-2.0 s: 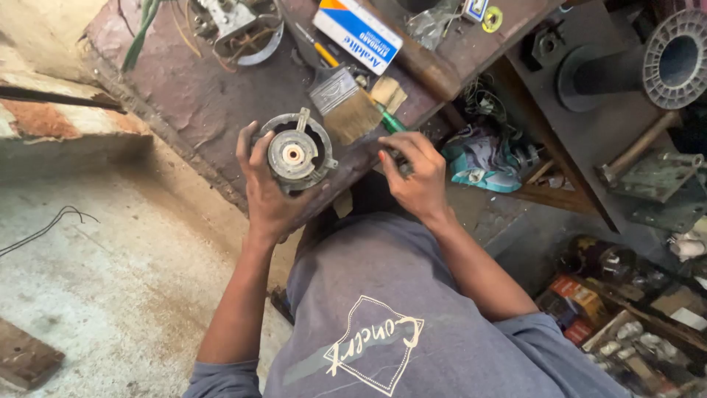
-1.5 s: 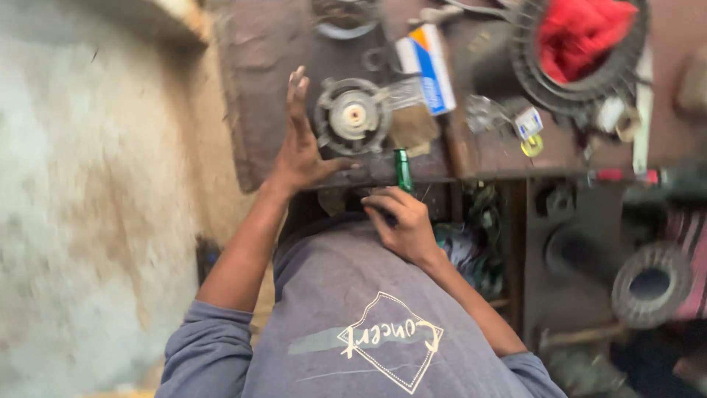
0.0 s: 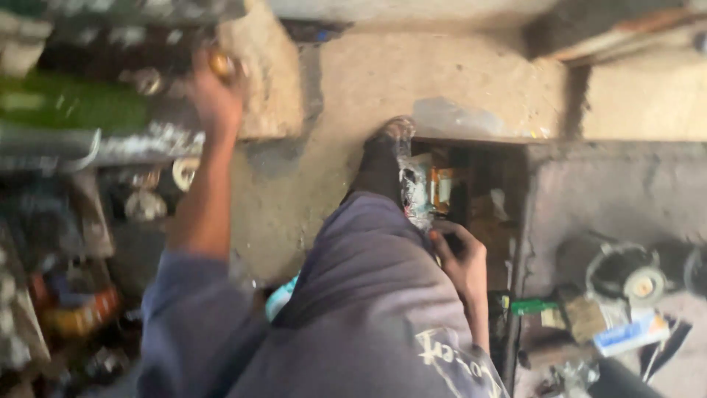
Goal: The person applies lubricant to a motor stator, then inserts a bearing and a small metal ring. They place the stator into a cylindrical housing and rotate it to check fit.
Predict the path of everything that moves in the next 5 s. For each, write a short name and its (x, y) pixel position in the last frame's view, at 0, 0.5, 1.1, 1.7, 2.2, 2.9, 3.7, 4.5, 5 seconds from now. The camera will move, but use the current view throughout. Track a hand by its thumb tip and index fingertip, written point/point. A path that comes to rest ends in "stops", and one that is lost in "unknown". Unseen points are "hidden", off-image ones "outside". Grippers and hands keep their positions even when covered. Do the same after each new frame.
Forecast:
round grey metal motor housing: (625, 276) (625, 276) (672, 229) (687, 215) outside outside outside (679, 254) (678, 253)
oil squeeze bottle with orange nozzle: (222, 64) (511, 231) (592, 329) (650, 356) outside outside outside outside outside
left hand: (246, 62)/(217, 45) (506, 262)/(554, 225) (627, 262)/outside (642, 249)/outside outside outside outside (685, 242)/outside (686, 240)/outside
right hand: (433, 232)/(436, 224) (526, 247)/(512, 208) (592, 362)/(598, 321) (659, 386)/(660, 344) outside outside outside outside outside

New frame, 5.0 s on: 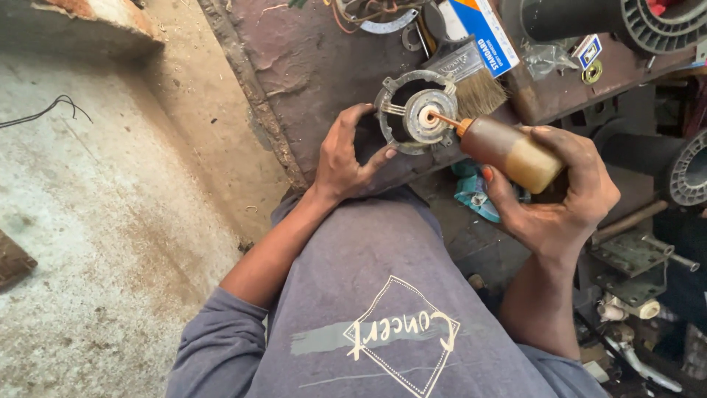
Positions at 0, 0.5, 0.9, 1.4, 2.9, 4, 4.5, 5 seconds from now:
oil squeeze bottle with orange nozzle: (509, 154) (515, 153) (516, 159) (507, 162) (508, 152) (522, 151) (520, 164) (523, 162)
right hand: (488, 165)/(541, 131) (494, 165)/(545, 134) (495, 170)/(546, 141) (485, 172)/(534, 138) (485, 163)/(534, 133) (500, 165)/(551, 136) (497, 172)/(547, 145) (500, 171)/(549, 144)

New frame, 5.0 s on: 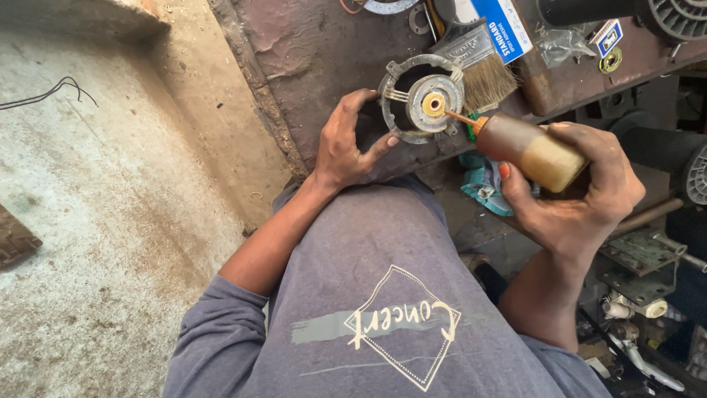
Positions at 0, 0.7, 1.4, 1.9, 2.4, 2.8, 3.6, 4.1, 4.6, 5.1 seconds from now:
oil squeeze bottle with orange nozzle: (530, 150) (528, 144) (522, 134) (527, 147) (515, 134) (504, 146) (509, 143) (526, 138) (516, 149) (533, 137)
right hand: (505, 160)/(558, 131) (507, 158)/(559, 125) (506, 151)/(556, 115) (509, 160)/(560, 127) (497, 145)/(547, 113) (487, 155)/(538, 119) (490, 152)/(542, 122) (508, 154)/(558, 120) (495, 156)/(543, 126) (508, 149)/(558, 115)

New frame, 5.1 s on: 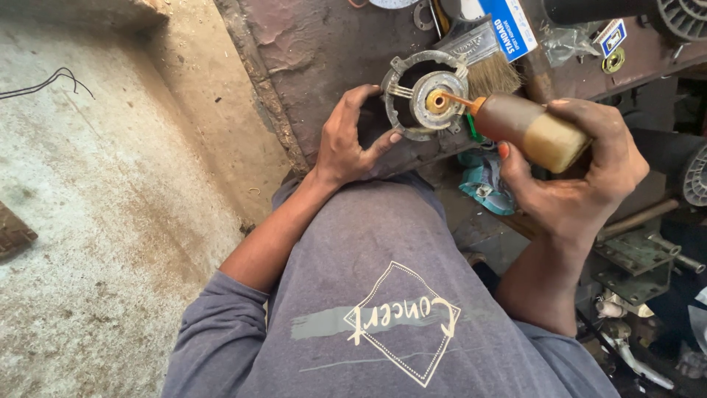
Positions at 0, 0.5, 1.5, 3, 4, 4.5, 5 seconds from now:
round grey metal motor housing: (426, 95) (437, 92) (482, 103) (482, 103) (482, 103) (482, 103) (511, 103)
oil squeeze bottle with orange nozzle: (531, 132) (541, 163) outside outside stops
brass bearing retainer disc: (613, 61) (613, 61) (613, 61) (482, 165) (482, 183) (479, 168) (486, 108)
thin brass ring: hidden hidden hidden (534, 174) (594, 111) (594, 111) hidden
left hand: (401, 136)/(374, 87) (401, 131)/(374, 84) (376, 130)/(332, 78) (536, 186)/(532, 166) (515, 207)/(521, 186) (504, 185)/(492, 144) (476, 156)/(464, 125)
right hand: (507, 146)/(559, 111) (518, 181)/(560, 146) (706, 78)/outside (565, 180)/(539, 182) (547, 214)/(571, 176) (520, 191)/(552, 153) (516, 132)/(535, 86)

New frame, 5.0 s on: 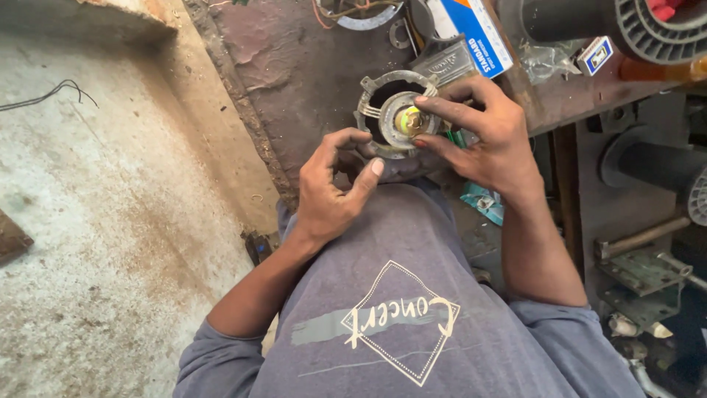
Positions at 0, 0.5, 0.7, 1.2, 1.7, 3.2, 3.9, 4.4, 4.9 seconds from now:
round grey metal motor housing: (400, 113) (395, 113) (394, 115) (397, 118) (399, 119) (387, 105) (387, 105) (387, 105) (382, 110)
brass bearing retainer disc: (412, 121) (411, 123) (407, 125) (407, 126) (407, 128) (390, 117) stops
thin brass ring: hidden hidden hidden hidden hidden (481, 149) (412, 188) (409, 128) (389, 116)
left hand: (378, 165)/(365, 135) (378, 163)/(363, 133) (377, 164)/(362, 133) (380, 163)/(366, 133) (381, 164)/(367, 134) (363, 157)/(349, 138) (403, 191)/(401, 184) (375, 171)/(375, 160) (366, 163)/(363, 152)
right hand: (417, 142)/(420, 97) (426, 139)/(407, 104) (424, 139)/(402, 105) (418, 140)/(409, 113) (414, 141)/(409, 113) (489, 158)/(490, 148) (409, 207)/(422, 171) (397, 147)/(419, 110) (379, 136)/(411, 98)

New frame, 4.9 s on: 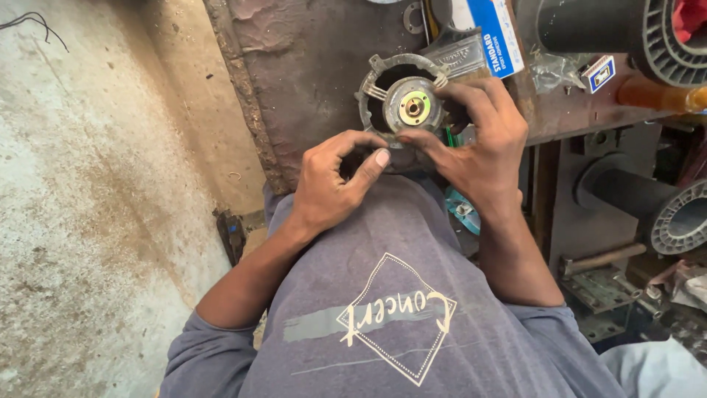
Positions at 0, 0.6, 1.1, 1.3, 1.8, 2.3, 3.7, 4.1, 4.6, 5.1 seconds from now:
round grey metal motor housing: (404, 101) (402, 108) (412, 107) (426, 101) stops
thin brass ring: (414, 107) (409, 118) (419, 118) (429, 106) stops
small clear plastic bag: (556, 71) (556, 71) (556, 71) (556, 71) (556, 71) (505, 99) (445, 163) (456, 163) (479, 141) (490, 135)
left hand: (384, 156)/(380, 143) (383, 149)/(378, 139) (369, 148)/(366, 140) (334, 142)/(321, 160) (345, 168)/(328, 187) (387, 170)/(385, 150) (421, 163)/(409, 147) (411, 142)/(406, 131) (440, 120)/(441, 120) (452, 121)/(449, 115)
right hand: (400, 129)/(440, 90) (404, 133)/(419, 99) (400, 135)/(418, 98) (420, 128)/(449, 91) (546, 89)/(562, 76) (469, 113)/(475, 112) (452, 186)/(447, 167) (475, 190)/(471, 181) (480, 166)/(482, 156) (491, 157)/(494, 144)

